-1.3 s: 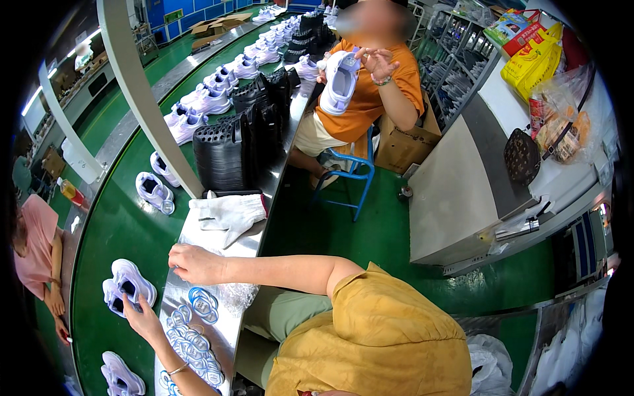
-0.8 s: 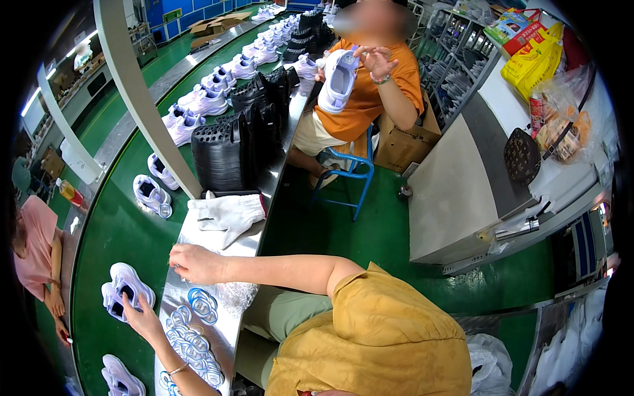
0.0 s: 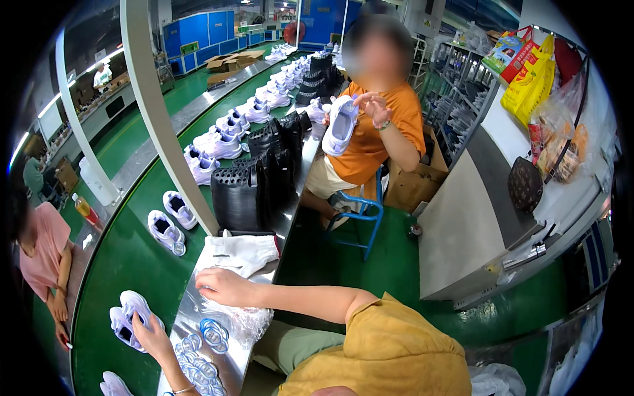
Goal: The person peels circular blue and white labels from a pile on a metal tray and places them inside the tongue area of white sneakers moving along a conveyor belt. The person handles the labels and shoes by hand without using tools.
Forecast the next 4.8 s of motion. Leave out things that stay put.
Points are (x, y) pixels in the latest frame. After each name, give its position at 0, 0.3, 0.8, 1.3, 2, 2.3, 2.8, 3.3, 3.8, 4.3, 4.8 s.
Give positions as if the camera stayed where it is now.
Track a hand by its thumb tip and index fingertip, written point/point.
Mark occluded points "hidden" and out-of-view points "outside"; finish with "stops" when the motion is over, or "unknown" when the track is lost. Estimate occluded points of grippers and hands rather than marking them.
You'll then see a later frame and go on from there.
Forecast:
thin clear plastic tag fastener: (199, 286) (222, 259) (320, 207) (341, 177) (330, 109) (324, 120) (325, 116) hidden hidden hidden hidden
left hand: (149, 317)/(134, 312) (150, 307)/(138, 302) (140, 296)/(130, 291) (149, 178)/(119, 164) (136, 130)/(130, 138) (137, 128)/(128, 141) (117, 150)/(118, 162) (119, 146)/(118, 158) (96, 189)/(83, 207) (115, 145)/(117, 170) (128, 127)/(128, 152)
right hand: (204, 292)/(202, 289) (226, 275)/(226, 273) (321, 206)/(318, 203) (346, 168)/(349, 157) (333, 107)/(333, 103) (323, 123)/(322, 126) (325, 117)/(324, 118) (330, 93)/(340, 93) (298, 90)/(298, 90) (316, 160)/(315, 159) (319, 170)/(318, 170)

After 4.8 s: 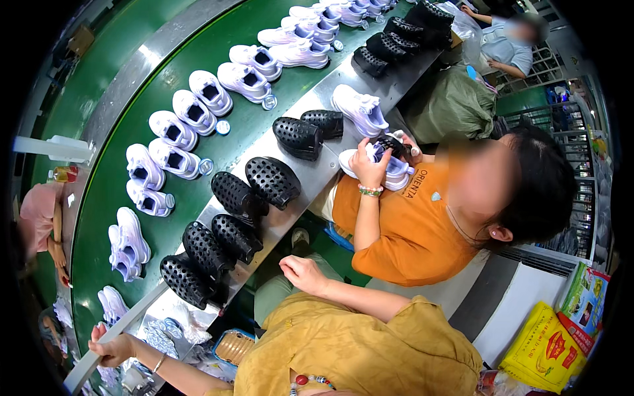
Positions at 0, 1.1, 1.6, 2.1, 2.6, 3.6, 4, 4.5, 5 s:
left hand: (88, 343)/(93, 330) (97, 314)/(95, 325) (100, 309)/(96, 319) (94, 320)/(91, 318) (88, 320)/(92, 322) (100, 303)/(86, 314) (124, 322)/(106, 319) (144, 325)/(127, 316) (164, 353)/(162, 351)
right hand: (284, 267)/(284, 264) (257, 314)/(257, 311) (258, 315)/(259, 312) (256, 297)/(258, 295) (260, 283)/(262, 282) (226, 343)/(225, 342) (190, 344)/(189, 343) (180, 317)/(177, 315) (174, 314)/(172, 311)

